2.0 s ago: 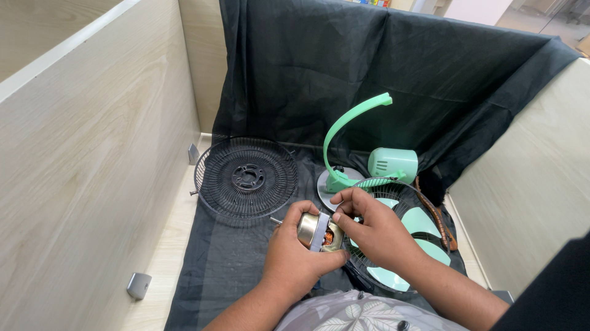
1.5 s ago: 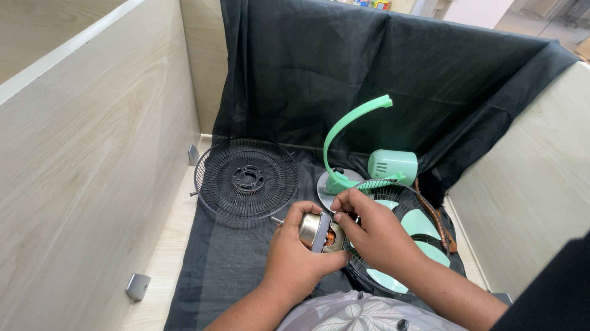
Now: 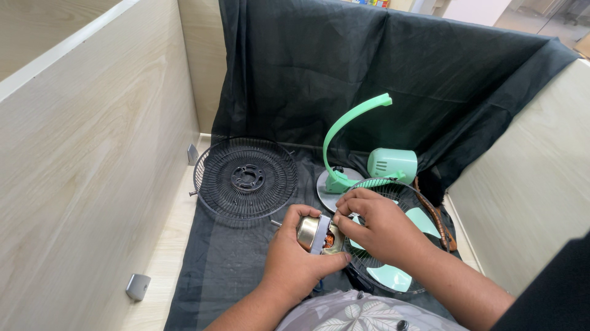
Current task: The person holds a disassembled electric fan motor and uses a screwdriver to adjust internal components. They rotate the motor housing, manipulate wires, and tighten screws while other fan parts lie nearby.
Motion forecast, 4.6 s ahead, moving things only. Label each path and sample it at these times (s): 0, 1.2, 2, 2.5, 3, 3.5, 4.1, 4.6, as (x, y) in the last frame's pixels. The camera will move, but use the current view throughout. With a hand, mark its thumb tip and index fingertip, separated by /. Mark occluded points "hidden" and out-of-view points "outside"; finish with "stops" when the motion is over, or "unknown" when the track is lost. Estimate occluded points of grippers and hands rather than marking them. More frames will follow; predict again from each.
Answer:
metal fan motor: (320, 235) (314, 229) (316, 229) (324, 221) (323, 198) (334, 222) (336, 226) (337, 232)
left hand: (348, 258)/(318, 219) (340, 247)/(312, 212) (347, 244)/(315, 210) (352, 242)/(324, 202) (351, 224)/(325, 179) (362, 248)/(337, 205) (362, 251)/(337, 208) (367, 256)/(335, 210)
right hand: (335, 220)/(340, 220) (332, 228)/(327, 210) (339, 224)/(333, 215) (345, 209)/(340, 207) (350, 186)/(347, 188) (355, 209)/(352, 213) (357, 216)/(354, 218) (351, 217)/(356, 221)

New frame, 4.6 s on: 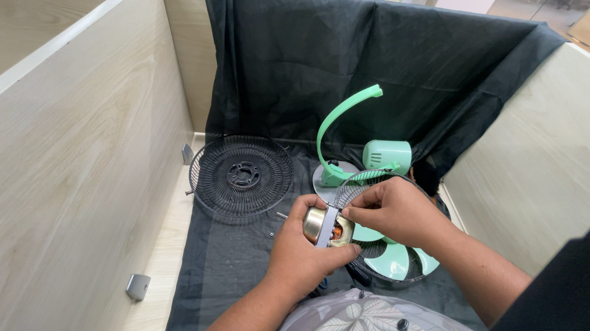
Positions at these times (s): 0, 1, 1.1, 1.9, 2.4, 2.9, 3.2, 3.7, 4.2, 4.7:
metal fan motor: (328, 228) (334, 230) (334, 230) (333, 233) (332, 210) (327, 201) (327, 204) (333, 217) (334, 221) (337, 223)
left hand: (359, 251)/(327, 206) (362, 258)/(332, 211) (362, 260)/(331, 212) (360, 262)/(331, 216) (359, 235)/(328, 194) (357, 228)/(323, 181) (355, 232)/(323, 185) (360, 246)/(331, 195) (360, 249)/(333, 199) (360, 251)/(335, 200)
right hand: (343, 212)/(349, 215) (350, 217)/(355, 223) (350, 218)/(356, 225) (355, 227)/(355, 220) (352, 198)/(353, 198) (347, 183)/(347, 190) (345, 189)/(350, 197) (354, 201)/(353, 204) (354, 206)/(352, 212) (353, 220)/(359, 216)

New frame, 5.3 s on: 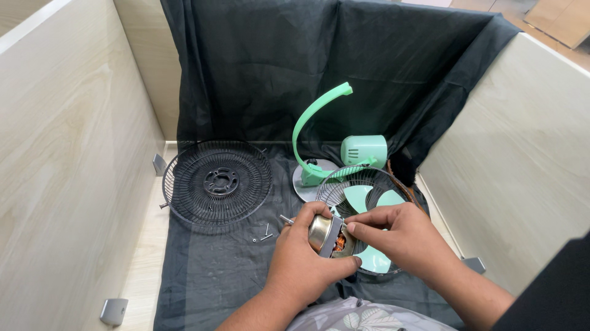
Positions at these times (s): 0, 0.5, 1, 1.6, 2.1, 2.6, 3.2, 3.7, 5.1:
metal fan motor: (332, 237) (326, 232) (320, 230) (332, 236) (326, 229) (328, 230) (326, 229) (328, 229) (332, 227)
left hand: (355, 265)/(328, 216) (353, 257)/(321, 211) (346, 257)/(316, 211) (357, 263)/(330, 218) (354, 250)/(326, 212) (356, 252)/(327, 214) (355, 250)/(325, 212) (357, 251)/(326, 208) (362, 246)/(331, 210)
right hand: (351, 227)/(345, 224) (336, 230)/(343, 218) (337, 218)/(337, 219) (358, 228)/(350, 224) (349, 219)/(344, 212) (351, 219)/(349, 219) (346, 217)/(342, 219) (347, 217)/(342, 218) (354, 214)/(347, 216)

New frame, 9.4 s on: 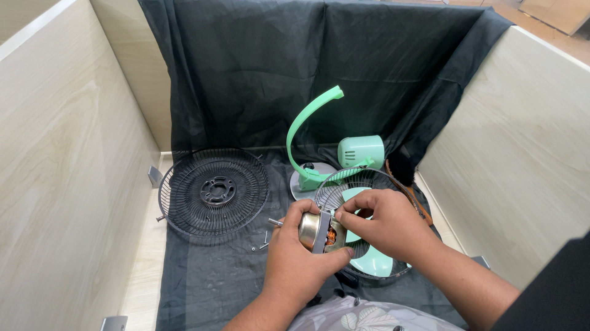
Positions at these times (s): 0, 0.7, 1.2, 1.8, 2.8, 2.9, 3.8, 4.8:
metal fan motor: (323, 234) (325, 232) (327, 230) (329, 220) (331, 220) (331, 221) (329, 252) (307, 273)
left hand: (349, 255)/(317, 215) (351, 253)/(320, 212) (358, 248)/(325, 209) (358, 233)/(329, 200) (345, 219)/(320, 192) (340, 219)/(317, 191) (327, 225)/(319, 226) (307, 266)/(309, 244)
right hand: (339, 218)/(341, 217) (341, 218)/(340, 220) (346, 215)/(340, 217) (350, 196)/(323, 194) (342, 208)/(321, 193) (340, 209)/(321, 195) (333, 223)/(320, 218) (313, 260)/(313, 250)

